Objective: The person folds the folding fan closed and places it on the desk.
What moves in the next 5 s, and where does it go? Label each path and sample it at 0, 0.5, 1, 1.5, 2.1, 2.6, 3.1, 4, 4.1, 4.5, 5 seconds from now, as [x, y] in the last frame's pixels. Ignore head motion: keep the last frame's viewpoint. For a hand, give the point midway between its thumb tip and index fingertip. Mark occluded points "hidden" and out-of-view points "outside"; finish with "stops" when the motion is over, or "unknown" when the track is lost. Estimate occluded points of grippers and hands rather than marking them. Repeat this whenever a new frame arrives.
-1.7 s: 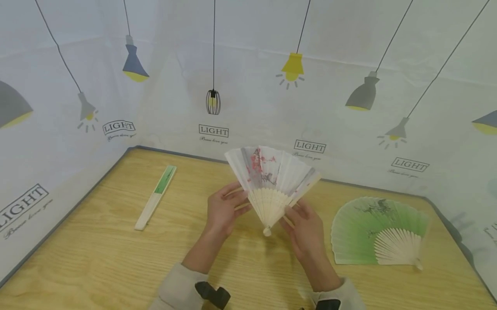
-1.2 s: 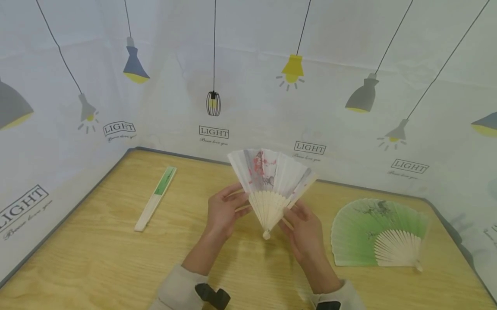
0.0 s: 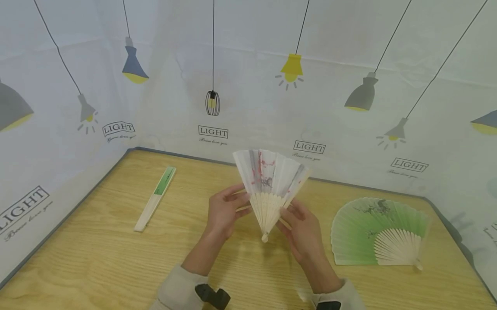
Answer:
white folding fan with red blossoms: [268, 189] [267, 191] [268, 193] [267, 194] [268, 195] [268, 196] [267, 198] [268, 201] stops
left hand: [249, 188] [251, 189] [252, 190] [253, 191] [254, 191] [255, 192] [256, 193] [260, 195] stops
right hand: [281, 199] [279, 200] [278, 200] [276, 201] [276, 201] [275, 202] [274, 202] [272, 203] stops

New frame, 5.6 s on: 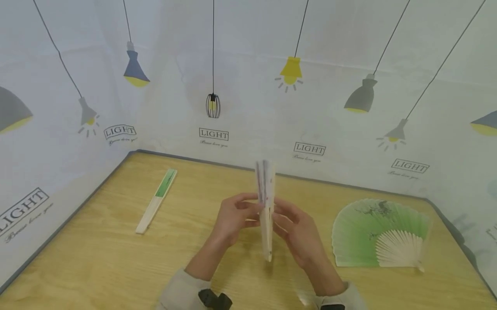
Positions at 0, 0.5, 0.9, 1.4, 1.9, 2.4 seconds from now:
white folding fan with red blossoms: [266, 207] [266, 207] [261, 208] [219, 207] [193, 203] [182, 204]
left hand: [262, 199] [263, 199] [260, 198] [219, 193] [195, 191] [181, 190]
right hand: [271, 205] [271, 206] [268, 203] [229, 199] [205, 195] [193, 196]

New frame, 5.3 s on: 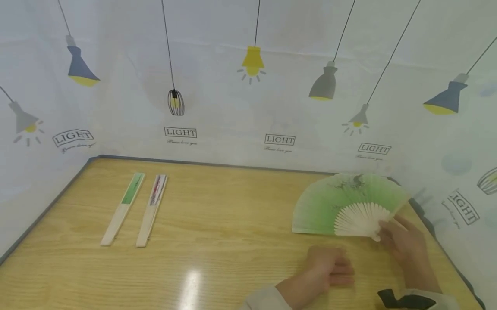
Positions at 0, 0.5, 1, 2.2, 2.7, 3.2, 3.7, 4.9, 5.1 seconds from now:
green folding fan with branch painting: hidden [329, 193] [292, 174] [255, 173] [257, 176] [257, 177] [257, 178] stops
left hand: [340, 248] [307, 217] [262, 198] [227, 190] [229, 188] [231, 188] stops

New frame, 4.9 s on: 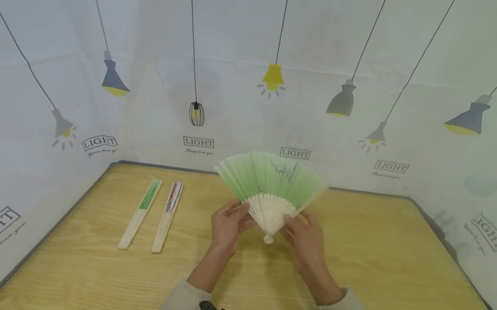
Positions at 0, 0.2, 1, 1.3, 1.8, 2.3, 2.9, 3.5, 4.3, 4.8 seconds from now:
green folding fan with branch painting: [270, 192] [270, 193] [272, 195] [271, 195] [272, 196] [273, 198] [273, 199] stops
left hand: [250, 198] [250, 199] [252, 201] [252, 201] [254, 201] [256, 203] [257, 203] [258, 203] stops

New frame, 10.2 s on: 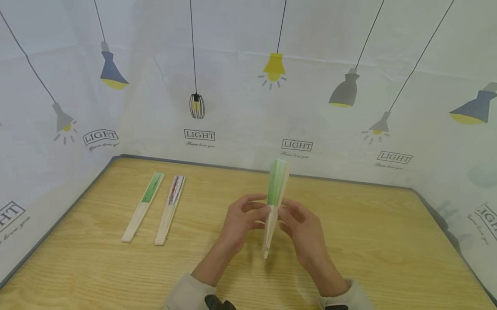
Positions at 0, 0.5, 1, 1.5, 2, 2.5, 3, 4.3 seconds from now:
green folding fan with branch painting: [274, 206] [274, 206] [272, 207] [271, 208] [270, 208] [264, 209] [237, 210] [202, 211]
left hand: [268, 200] [268, 200] [268, 201] [267, 200] [265, 199] [260, 201] [234, 201] [200, 203]
right hand: [278, 202] [278, 201] [276, 202] [276, 202] [277, 201] [271, 203] [244, 204] [210, 202]

